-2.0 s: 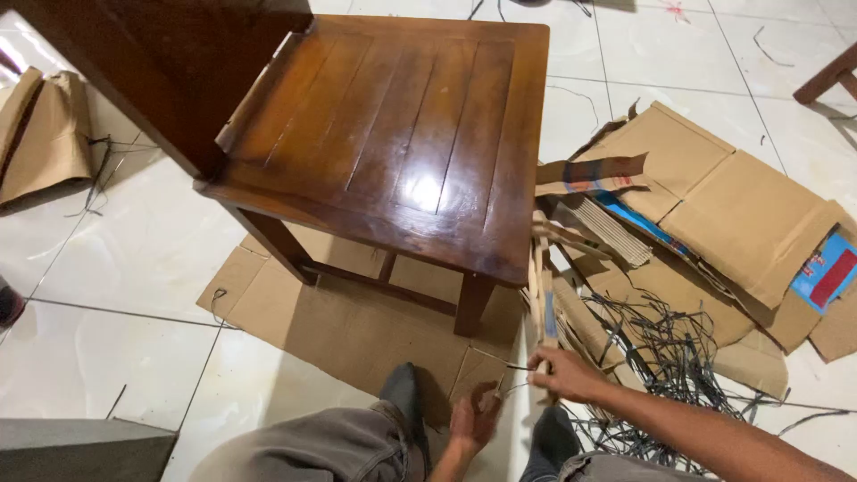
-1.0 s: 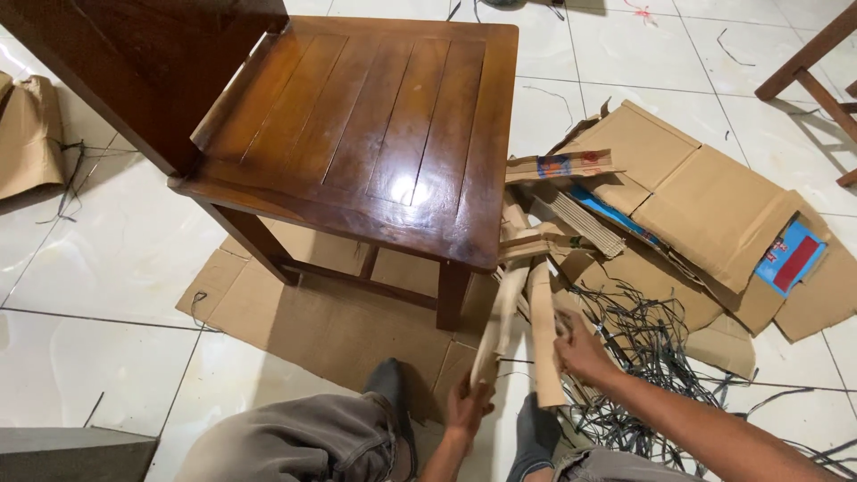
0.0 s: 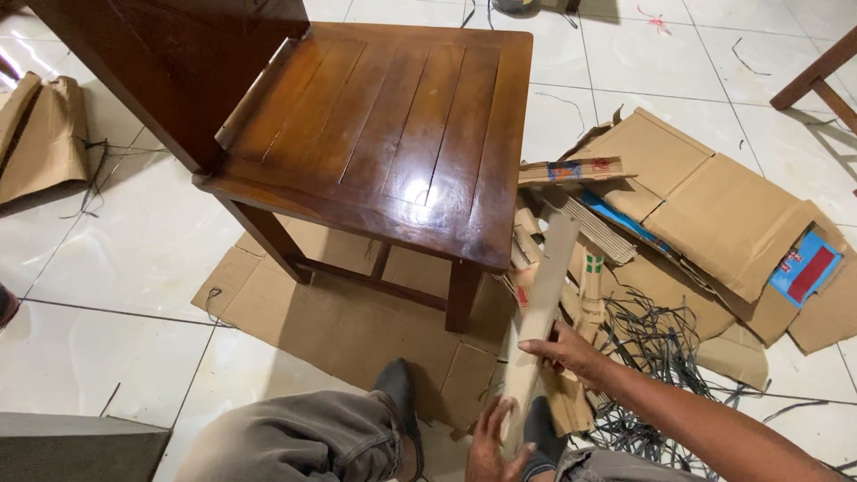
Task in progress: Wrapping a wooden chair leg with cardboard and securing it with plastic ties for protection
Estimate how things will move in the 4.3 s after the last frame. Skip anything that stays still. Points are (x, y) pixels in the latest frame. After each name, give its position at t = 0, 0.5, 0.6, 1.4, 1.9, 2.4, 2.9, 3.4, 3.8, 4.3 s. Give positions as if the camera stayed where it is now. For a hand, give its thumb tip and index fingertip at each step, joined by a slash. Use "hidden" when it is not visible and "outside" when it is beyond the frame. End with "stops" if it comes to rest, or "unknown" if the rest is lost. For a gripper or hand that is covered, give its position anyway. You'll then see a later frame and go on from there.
plain cardboard wrapping strip: (538, 328) (490, 334) (487, 336) (464, 304) (467, 288) (461, 290) (455, 322) (468, 322) (473, 319) (469, 314)
cardboard strip with blue patch: (565, 382) (565, 382) (565, 382) (565, 382) (565, 382) (565, 382) (551, 322) (619, 251) (594, 276) (594, 276)
left hand: (536, 443)/(510, 401) (495, 348)/(473, 303) (495, 346)/(475, 304) (478, 305)/(447, 283) (500, 291)/(470, 263) (485, 291)/(470, 270) (480, 310)/(460, 289) (481, 302)/(467, 289) (481, 296)/(462, 280) (482, 301)/(469, 279)
right hand: (527, 349)/(531, 341) (491, 362)/(489, 353) (489, 358)/(490, 356) (491, 319)/(486, 305) (481, 301)/(472, 286) (474, 314)/(474, 300) (546, 381)/(547, 369) (614, 291)/(614, 282) (643, 324)/(639, 322) (631, 386)/(627, 380)

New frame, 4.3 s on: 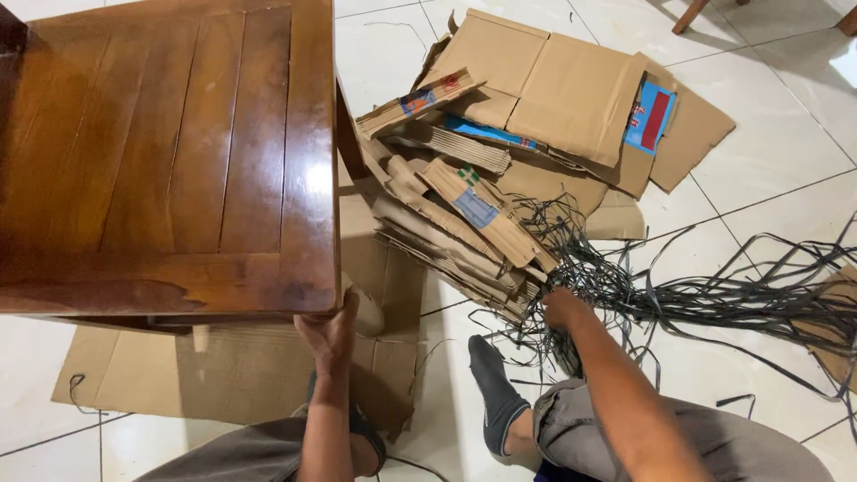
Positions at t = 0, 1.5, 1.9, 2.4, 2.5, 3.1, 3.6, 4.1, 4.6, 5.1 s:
plain cardboard wrapping strip: (359, 315) (334, 330) (310, 337) (285, 354) (292, 358) (309, 363) (321, 353) (310, 350) stops
black plastic tie: hidden (397, 262) hidden hidden hidden hidden (316, 326) (342, 333) (338, 343) (349, 350)
left hand: (361, 301)/(338, 284) (364, 306)/(329, 284) (366, 320)/(332, 295) (354, 342)/(312, 298) (349, 353)/(296, 296) (299, 332)/(296, 334) (318, 335)/(321, 339) (324, 335)/(327, 338) (343, 345)/(344, 353) (339, 352)/(344, 350)
right hand: (547, 308)/(543, 303) (408, 261)/(403, 253) (358, 301)/(349, 300) (303, 359)/(302, 304) (307, 347)/(310, 316) (312, 337)/(326, 309) (325, 326)/(333, 299) (349, 325)/(362, 327) (346, 348)/(345, 348) (368, 378)/(362, 373)

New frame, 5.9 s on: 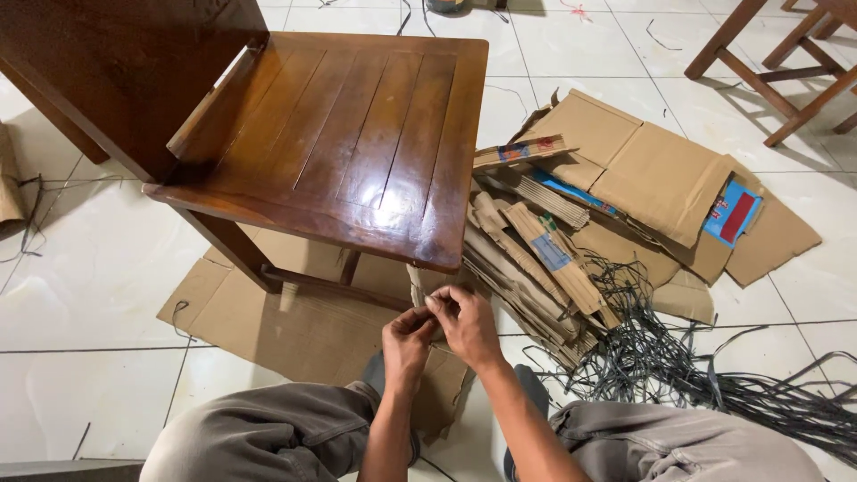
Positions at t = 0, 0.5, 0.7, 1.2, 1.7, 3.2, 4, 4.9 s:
black plastic tie: (428, 307) (414, 299) (423, 296) (426, 299) (430, 287) stops
left hand: (433, 322)/(438, 312) (430, 310)/(425, 296) (427, 309)/(425, 299) (426, 305)/(427, 309) (418, 300)/(424, 304) (434, 300)/(433, 308) (423, 289)/(426, 292) (433, 310)/(428, 292)
right hand: (429, 303)/(433, 301) (425, 315)/(415, 310) (443, 309)/(432, 303) (447, 306)/(433, 298) (451, 305)/(452, 310) (453, 304)/(434, 297) (438, 297)/(439, 299) (442, 300)/(436, 297)

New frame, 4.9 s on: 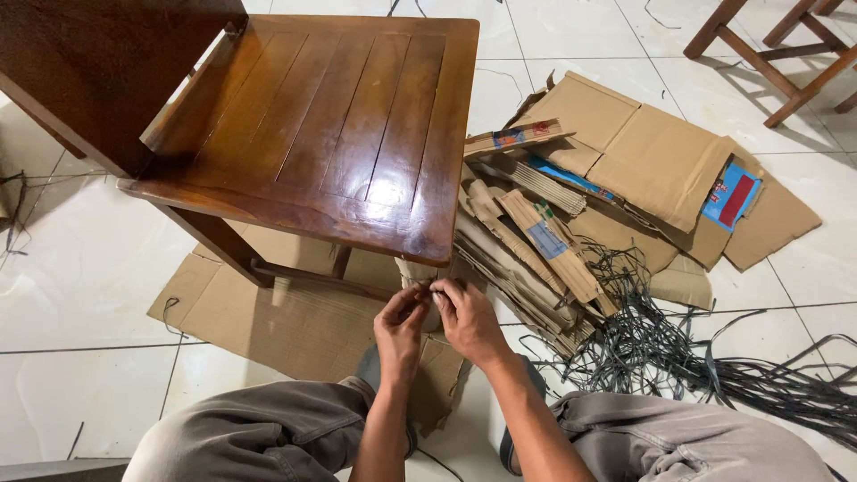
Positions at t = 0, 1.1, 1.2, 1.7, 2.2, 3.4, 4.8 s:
left hand: (428, 306)/(423, 287) (424, 313)/(423, 302) (425, 313)/(430, 295) (420, 310)/(430, 300) (419, 310)/(429, 301) (418, 291)/(426, 284) (423, 287)/(425, 282)
right hand: (437, 296)/(431, 292) (438, 276)/(445, 275) (439, 275)/(447, 274) (445, 273)/(450, 272) (442, 284)/(448, 286) (435, 288)/(430, 284) (436, 289)/(440, 286)

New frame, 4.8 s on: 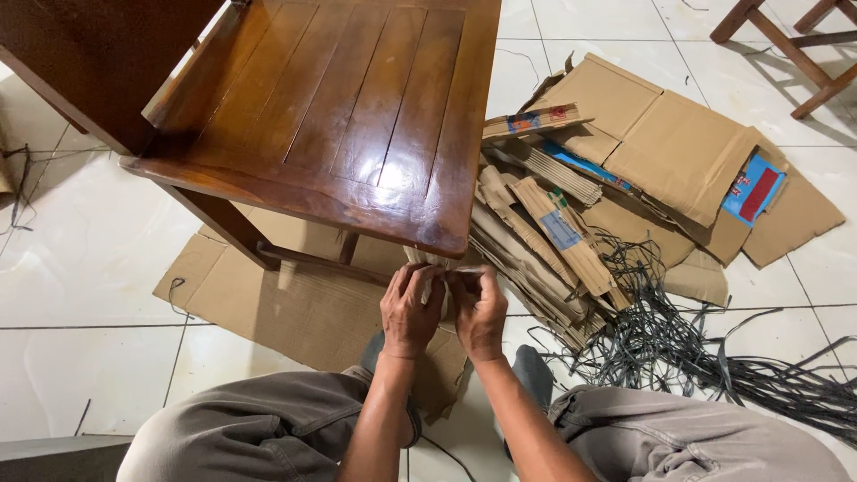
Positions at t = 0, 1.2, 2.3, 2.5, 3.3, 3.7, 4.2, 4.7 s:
black plastic tie: hidden hidden hidden hidden (470, 314) (511, 330) (568, 363) (560, 381)
left hand: (438, 276)/(440, 271) (439, 278)/(439, 277) (434, 277)/(432, 273) (433, 276)/(432, 274) (462, 315)/(459, 313) (508, 342)/(510, 342) (567, 375)/(563, 376) (557, 383)/(553, 382)
right hand: (450, 279)/(455, 275) (450, 282)/(446, 277) (456, 276)/(464, 278) (458, 282)/(464, 285) (478, 313)/(482, 316) (514, 324)/(516, 326) (577, 362)/(585, 359) (577, 389)/(588, 381)

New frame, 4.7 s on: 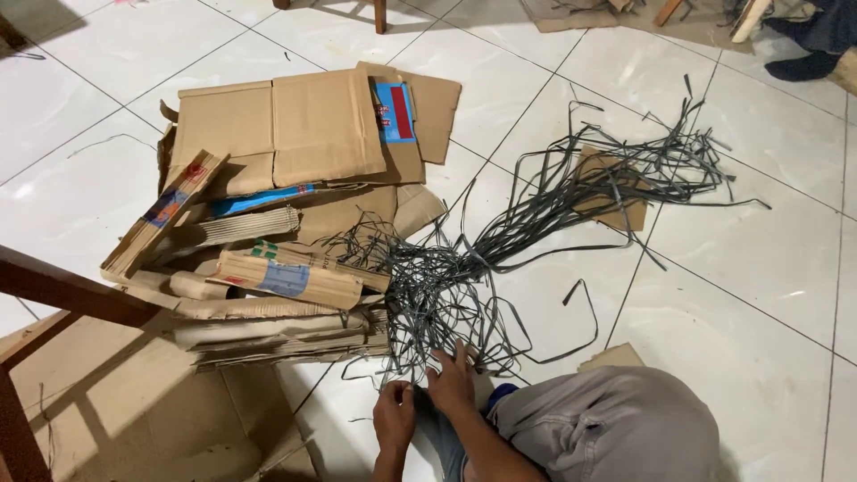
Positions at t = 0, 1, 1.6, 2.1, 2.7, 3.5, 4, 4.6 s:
black plastic tie: (411, 384) (407, 366) (409, 368) (408, 369) (410, 360) (399, 356) (399, 373) (361, 377)
left hand: (408, 390)/(408, 389) (398, 370)/(404, 369) (410, 371)/(413, 374) (408, 373)/(411, 373) (408, 369)/(410, 369) (395, 363)/(399, 363) (388, 362)/(394, 358) (357, 389)/(360, 385)
right hand: (431, 371)/(434, 354) (412, 364)/(412, 364) (441, 338)/(440, 326) (438, 343)/(436, 334) (423, 357)/(422, 341) (405, 362)/(401, 358) (399, 390)/(401, 400) (363, 366)/(353, 369)

